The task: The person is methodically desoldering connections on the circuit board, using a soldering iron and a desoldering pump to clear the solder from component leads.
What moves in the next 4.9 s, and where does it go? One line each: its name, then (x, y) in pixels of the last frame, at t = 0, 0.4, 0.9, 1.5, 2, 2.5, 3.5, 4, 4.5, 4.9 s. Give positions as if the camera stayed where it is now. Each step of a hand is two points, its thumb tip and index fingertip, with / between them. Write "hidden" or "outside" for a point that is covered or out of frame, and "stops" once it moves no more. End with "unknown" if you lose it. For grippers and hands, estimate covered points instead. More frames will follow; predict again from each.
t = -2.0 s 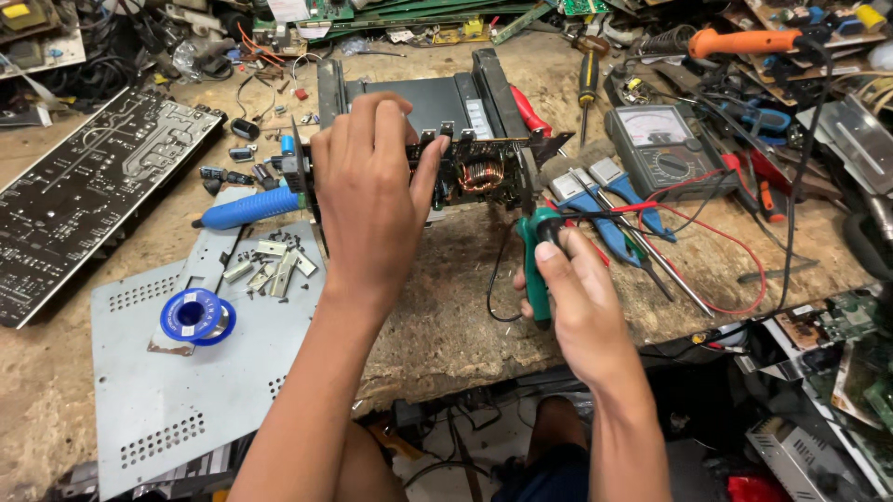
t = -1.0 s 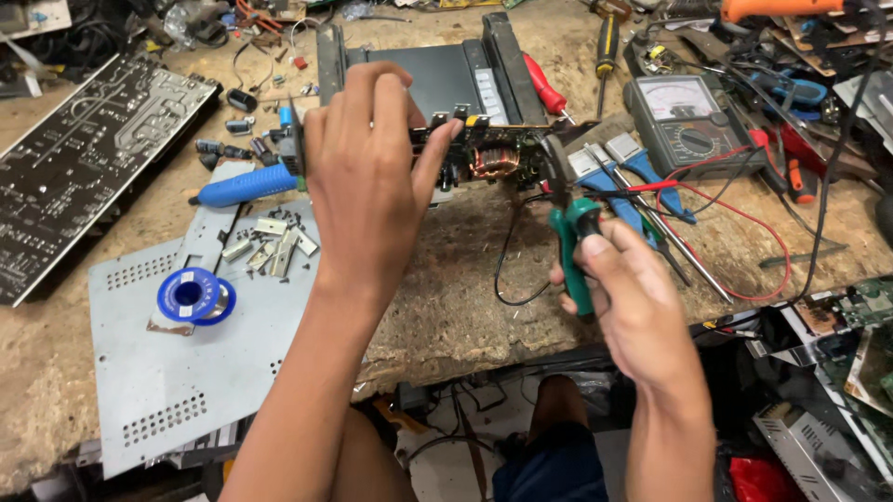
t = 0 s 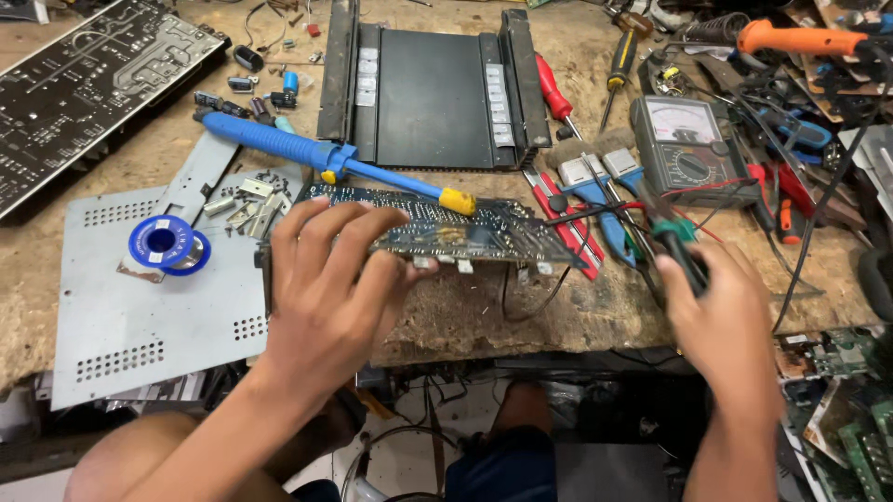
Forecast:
blue-green circuit board: (419, 233) (426, 236) (425, 237) (428, 254) (423, 253) (422, 249) (412, 248) (413, 248) stops
green-handled pliers: (673, 237) (637, 220) stops
left hand: (440, 264)/(393, 263) (425, 285)/(393, 308) (409, 291)/(404, 300) (524, 341)/(488, 347) (516, 315)/(480, 365) (513, 314)/(486, 352) (502, 312)/(490, 313) (505, 319)/(504, 316) (507, 319)/(484, 353) (505, 322)/(491, 336)
right hand: (665, 262)/(678, 259) (613, 276)/(596, 271) (553, 293)/(557, 279) (564, 297)/(560, 294) (553, 299)/(556, 296) (548, 292)/(552, 292) (545, 296)/(545, 298) (543, 295)/(545, 295) (541, 293)/(548, 294) (599, 282)/(596, 257)

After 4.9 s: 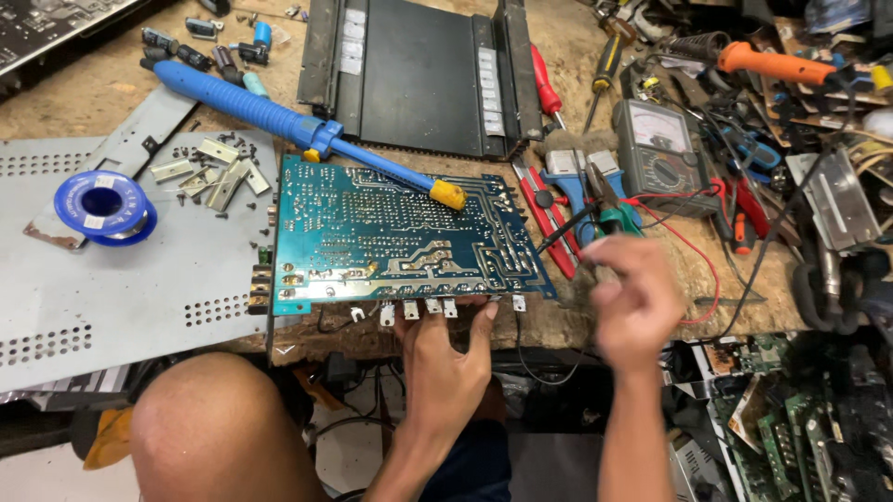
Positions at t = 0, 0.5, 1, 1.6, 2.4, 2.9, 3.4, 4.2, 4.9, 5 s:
orange soldering iron: (744, 59) (747, 56) (720, 169) (671, 369) (665, 368) (669, 370) (668, 372) (667, 340) stops
left hand: (493, 315)/(475, 328) (496, 316)/(471, 330) (495, 314)/(458, 361) (494, 316)/(460, 363) (489, 315)/(465, 356) (492, 316)/(469, 342) (492, 318)/(466, 353) stops
right hand: (598, 278)/(592, 253) (783, 52)/(782, 60) unknown

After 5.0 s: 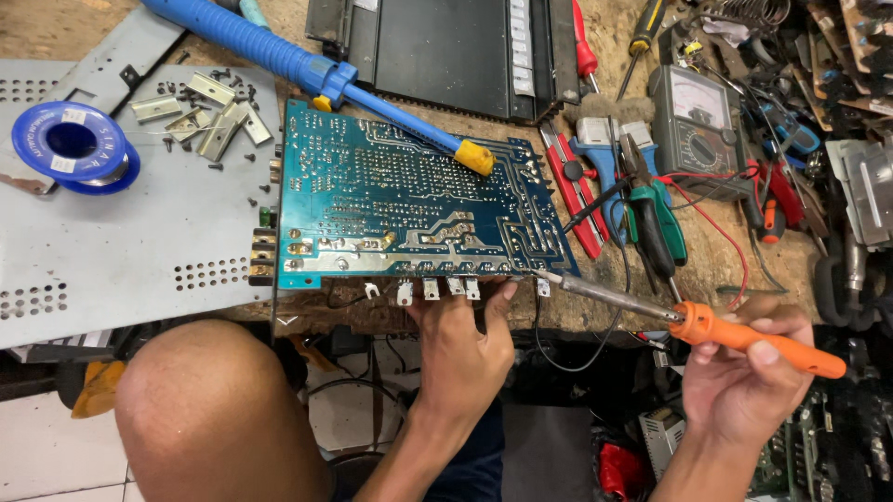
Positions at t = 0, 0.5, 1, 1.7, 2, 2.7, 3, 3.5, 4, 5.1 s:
orange soldering iron: (703, 326) (702, 325) (703, 329) (711, 342) (713, 344) (710, 338) (707, 337) (704, 324) (706, 327) (708, 331)
left hand: (511, 298)/(481, 339) (517, 302)/(475, 348) (513, 300)/(485, 339) (516, 296)/(483, 329) (511, 303)/(481, 332) (519, 298)/(477, 348) (514, 295)/(473, 349) (514, 298)/(481, 338) (511, 299)/(491, 321) (517, 307)/(482, 349)
right hand: (758, 344)/(763, 333) (756, 344)/(761, 333) (754, 347)/(762, 339) (767, 367)/(778, 351) (767, 371)/(779, 355) (762, 364)/(773, 348) (761, 362)/(770, 349) (761, 342)/(760, 336) (763, 343)/(768, 348) (764, 351)/(770, 339)

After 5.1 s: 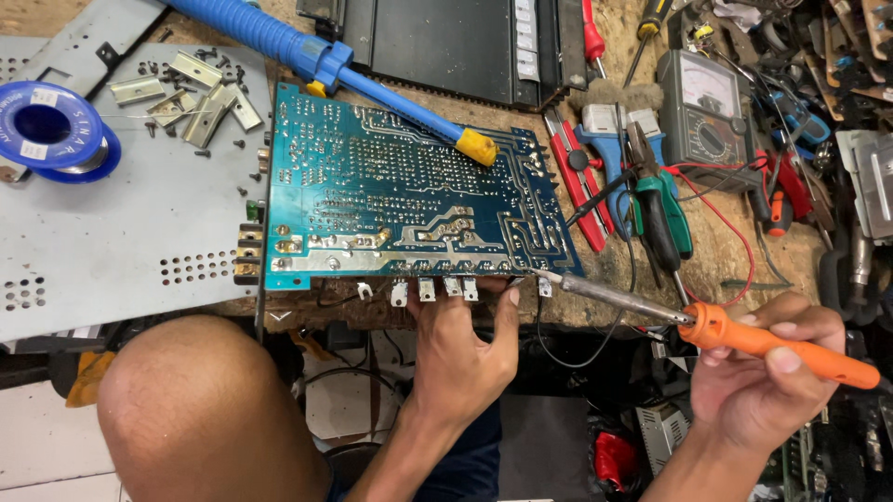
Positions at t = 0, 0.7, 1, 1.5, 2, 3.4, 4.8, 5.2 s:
orange soldering iron: (716, 328) (713, 325) (715, 325) (714, 323) (714, 322) (721, 332) outside outside
left hand: (518, 302)/(482, 345) (518, 297)/(484, 330) (514, 294)/(490, 334) (514, 296)/(477, 344) (513, 295)/(480, 337) (505, 301)/(494, 304) (493, 298)/(468, 311) (494, 293)/(472, 311)
right hand: (775, 350)/(780, 337) (770, 350)/(779, 336) (773, 349)/(782, 336) (777, 346)/(785, 338) (778, 345)/(785, 337) (782, 359)/(797, 346) outside outside

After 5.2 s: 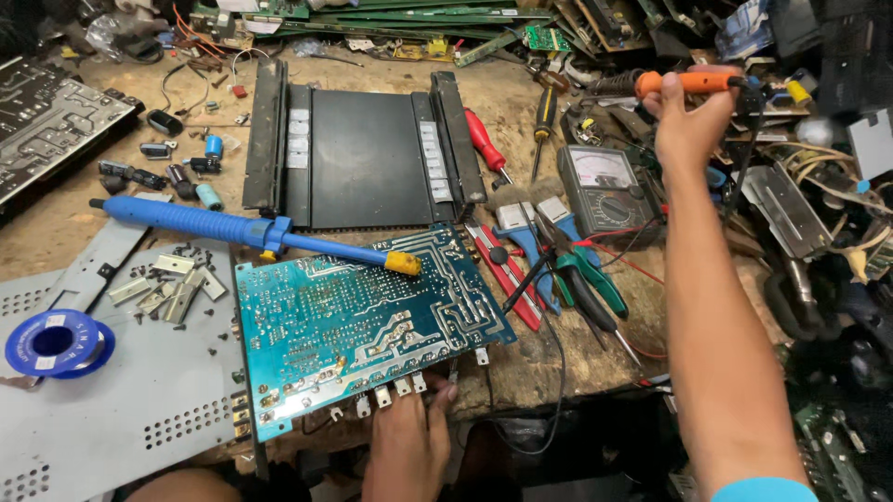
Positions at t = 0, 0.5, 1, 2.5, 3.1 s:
blue-green circuit board: (366, 328) (377, 326) (371, 324) (337, 342) (337, 342)
orange soldering iron: (659, 85) (642, 126) (642, 126) (642, 126) hidden
small dark electronic component: hidden hidden (461, 392) (500, 301) (133, 70)
left hand: (450, 391)/(435, 413) (451, 396)/(451, 406) (450, 405)/(455, 404) (384, 481)/(391, 418) (353, 435)/(344, 400)
right hand: (675, 77)/(699, 72) (549, 413)/(545, 405) (469, 400)/(467, 396) (506, 307)/(515, 309) (157, 101)/(162, 80)

